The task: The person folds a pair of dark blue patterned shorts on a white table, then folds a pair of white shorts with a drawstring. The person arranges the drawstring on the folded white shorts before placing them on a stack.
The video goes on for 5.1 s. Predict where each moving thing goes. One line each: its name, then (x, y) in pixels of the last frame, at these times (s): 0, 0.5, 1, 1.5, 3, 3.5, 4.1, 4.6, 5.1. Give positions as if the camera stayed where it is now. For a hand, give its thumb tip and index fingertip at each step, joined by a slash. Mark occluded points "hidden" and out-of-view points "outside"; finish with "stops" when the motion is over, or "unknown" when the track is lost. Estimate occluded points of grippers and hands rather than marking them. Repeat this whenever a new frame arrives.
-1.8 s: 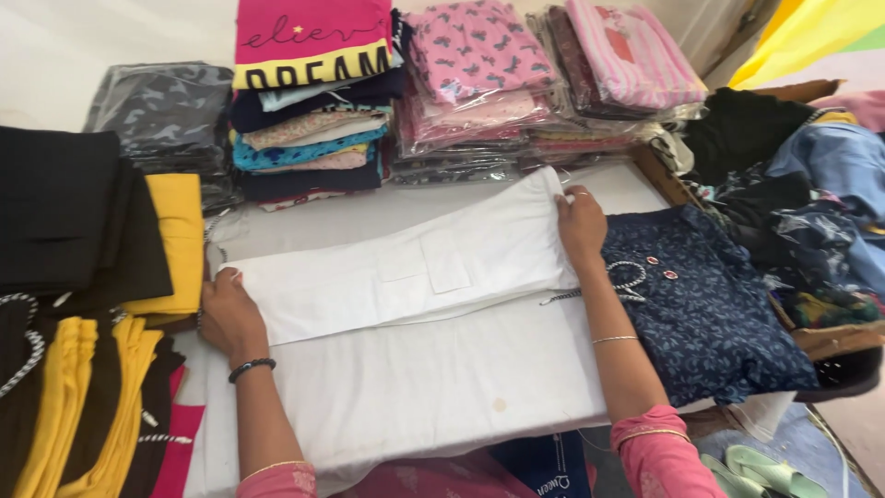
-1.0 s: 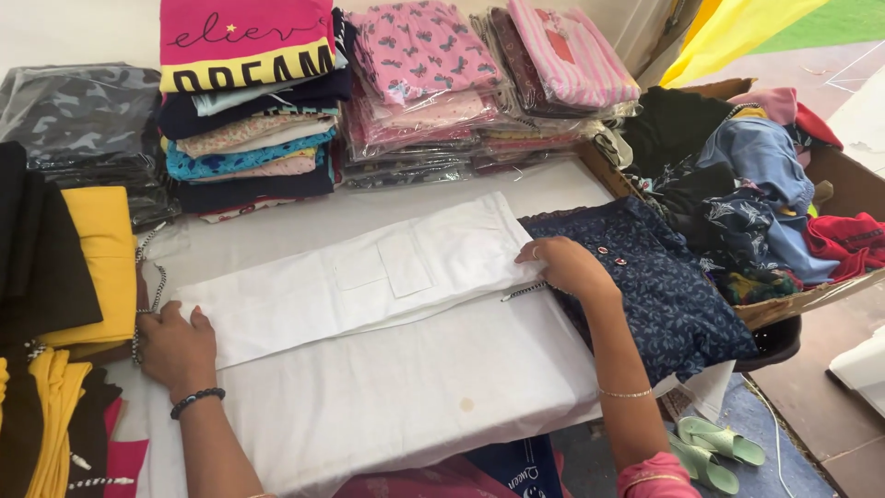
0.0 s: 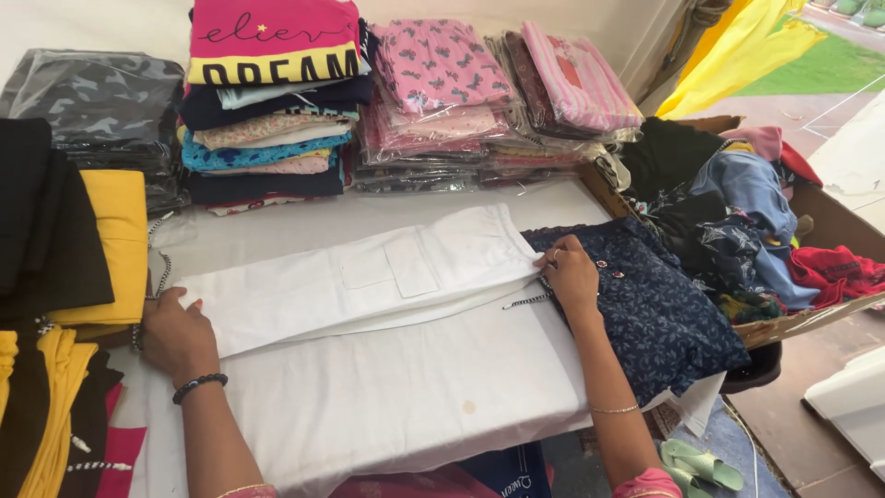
white drawstring shorts: (365, 282) (371, 280) (386, 270) (387, 270) (386, 283) (367, 283) (371, 286) (377, 288) (374, 295)
left hand: (192, 308)/(183, 294) (207, 300)/(185, 281) (211, 286)/(190, 250) (153, 272)/(154, 265) (233, 288)/(209, 270) (514, 260)/(496, 228) (510, 227)/(485, 183) (501, 249)/(513, 257) (459, 246)/(459, 238)
right hand: (545, 267)/(540, 262) (544, 281)/(534, 265) (543, 285)/(530, 264) (570, 245)/(565, 227) (558, 191)/(556, 181) (547, 220)/(541, 209) (556, 196)/(553, 173) (542, 204)/(525, 191) (520, 234)/(520, 225)

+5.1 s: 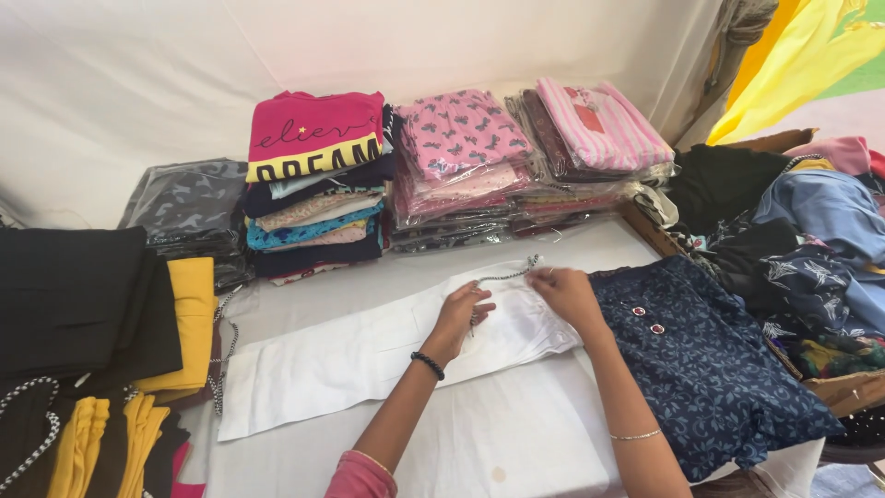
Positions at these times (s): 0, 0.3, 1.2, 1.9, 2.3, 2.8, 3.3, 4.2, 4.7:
white drawstring shorts: (398, 346) (405, 341) (422, 335) (423, 334) (422, 343) (433, 340) (434, 341) (433, 329) (430, 346)
left hand: (479, 292)/(481, 284) (408, 314)/(414, 304) (252, 381)/(222, 387) (231, 378)/(229, 375) (235, 373)/(222, 367) (236, 376)/(230, 353) (234, 374)/(225, 353) (285, 354)/(268, 340) (260, 354)/(236, 357)
right hand: (534, 276)/(535, 268) (542, 271)/(550, 264) (525, 289)/(541, 274) (535, 280)/(546, 264) (499, 277)/(497, 265) (454, 289)/(457, 284) (453, 291)/(457, 288) (481, 310)/(475, 293) (532, 263)/(559, 248)

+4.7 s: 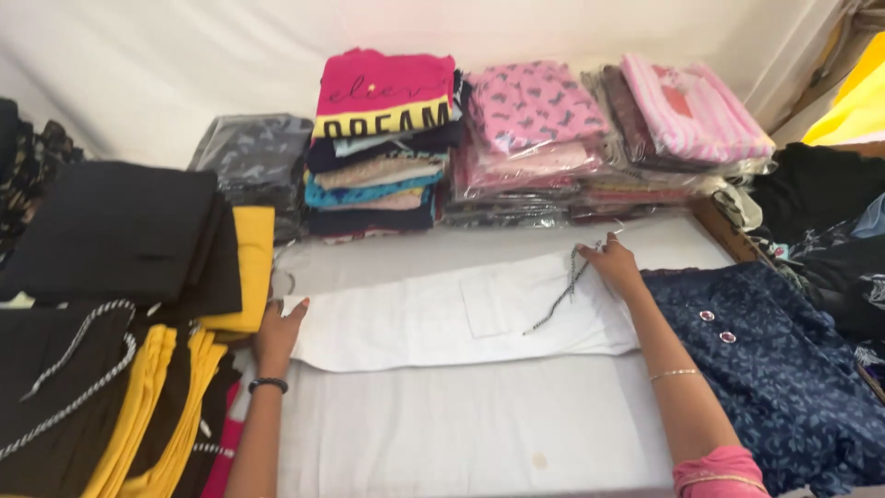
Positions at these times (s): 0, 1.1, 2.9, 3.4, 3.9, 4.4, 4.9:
white drawstring shorts: (467, 314) (467, 195) (599, 434) (464, 297) (463, 285) (501, 275) (525, 279)
left hand: (306, 300)/(284, 300) (275, 264)/(274, 250) unknown
right hand: (582, 244)/(613, 231) (651, 199)/(650, 189) (755, 403)/(757, 324) (615, 279)/(620, 221) (588, 267)/(584, 249) stops

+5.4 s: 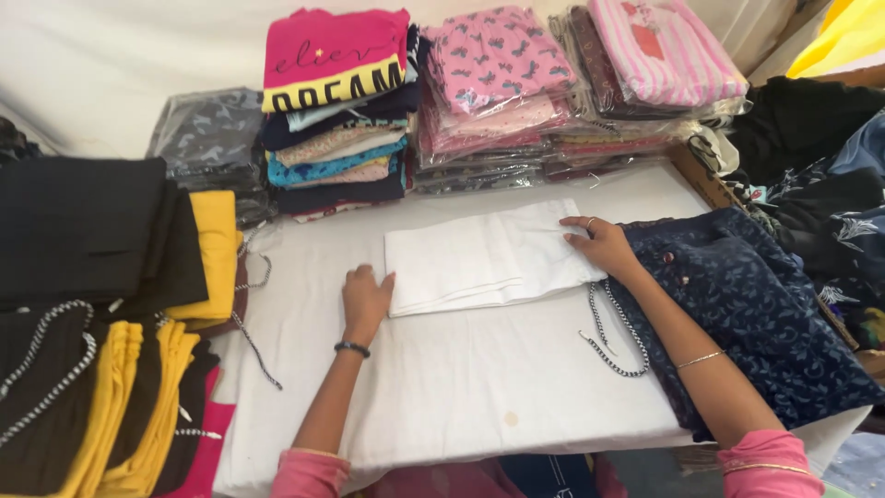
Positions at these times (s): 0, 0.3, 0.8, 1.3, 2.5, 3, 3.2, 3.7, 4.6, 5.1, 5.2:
white drawstring shorts: (491, 257) (476, 256) (468, 257) (471, 266) (473, 277) (483, 261) (488, 258) (531, 241) (518, 254) stops
dark blue patterned shorts: (747, 311) (720, 312) (711, 303) (701, 328) stops
left hand: (394, 273)/(373, 264) (416, 284)/(409, 279) (405, 289)/(398, 280) (401, 293)/(380, 280) (528, 303)/(541, 293) (408, 293)/(381, 268) (418, 287)/(398, 254) (425, 290)/(413, 260) (411, 283)/(421, 269) (405, 284)/(430, 285) (409, 289)/(434, 286)
right hand: (566, 239)/(561, 223) (509, 277)/(500, 248) (564, 174)/(550, 165) (737, 141)/(715, 131) (698, 224)/(712, 197) (406, 329)/(413, 282) (445, 292)/(441, 268) (536, 248)/(530, 245) (446, 296)/(468, 280) (472, 284)/(460, 241) (476, 274)/(465, 241)

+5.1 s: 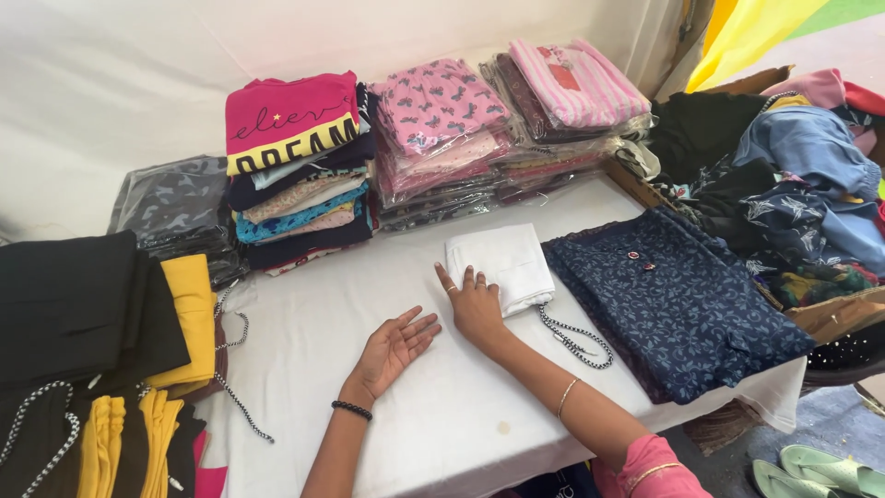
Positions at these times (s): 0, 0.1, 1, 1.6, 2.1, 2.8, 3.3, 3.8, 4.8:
white drawstring shorts: (501, 266) (499, 265) (495, 314) (502, 311) (428, 311) (429, 329) (418, 338) (411, 342) (430, 353)
left hand: (399, 311)/(422, 310) (404, 315)/(426, 310) (443, 360)/(456, 317) (437, 321)/(478, 319) (405, 313)/(444, 303) (374, 317)/(425, 303) (379, 321)/(426, 311) (377, 327)/(418, 317) (383, 321)/(438, 318)
right hand: (461, 302)/(443, 263) (464, 292)/(448, 262) (464, 273)/(426, 301) (485, 285)/(469, 242) (512, 234)/(486, 219) (539, 225)/(532, 206) (410, 361)/(387, 324) (412, 340)/(393, 315) (424, 294)/(414, 286)

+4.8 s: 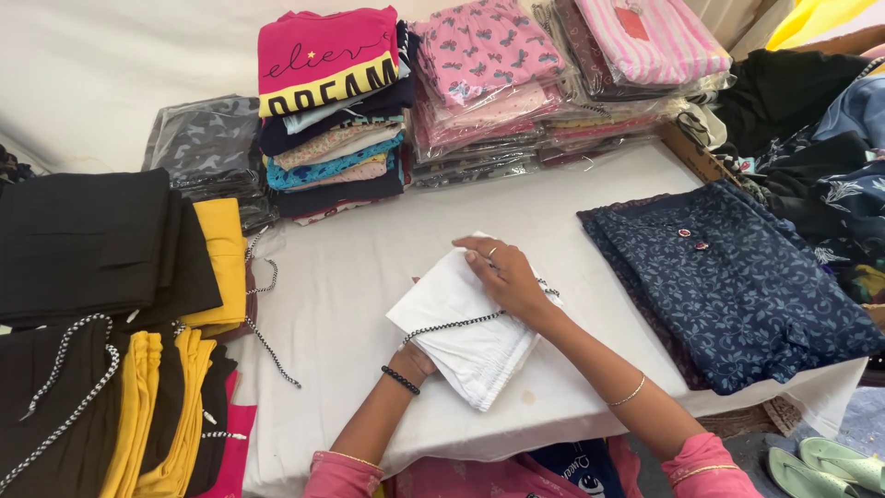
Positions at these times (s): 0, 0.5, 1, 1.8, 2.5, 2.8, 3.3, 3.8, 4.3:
white drawstring shorts: (467, 318) (447, 300) (442, 292) (448, 290) (443, 286) (447, 295) (455, 301) (450, 295) (446, 294)
left hand: (419, 279)/(475, 282) (403, 276)/(458, 267) (395, 273)/(449, 261) (400, 274)/(454, 263) (384, 274)/(445, 260) (398, 270)/(455, 260) (402, 269)/(464, 264) (390, 275)/(449, 263) (391, 274)/(450, 265)
right hand: (467, 257)/(456, 248) (454, 300)/(450, 292) (471, 285)/(467, 285) (453, 313)/(436, 282) (448, 322)/(439, 303) (466, 267)/(457, 248) (460, 284)/(455, 272) (451, 334)/(455, 328) (446, 321)/(439, 315)

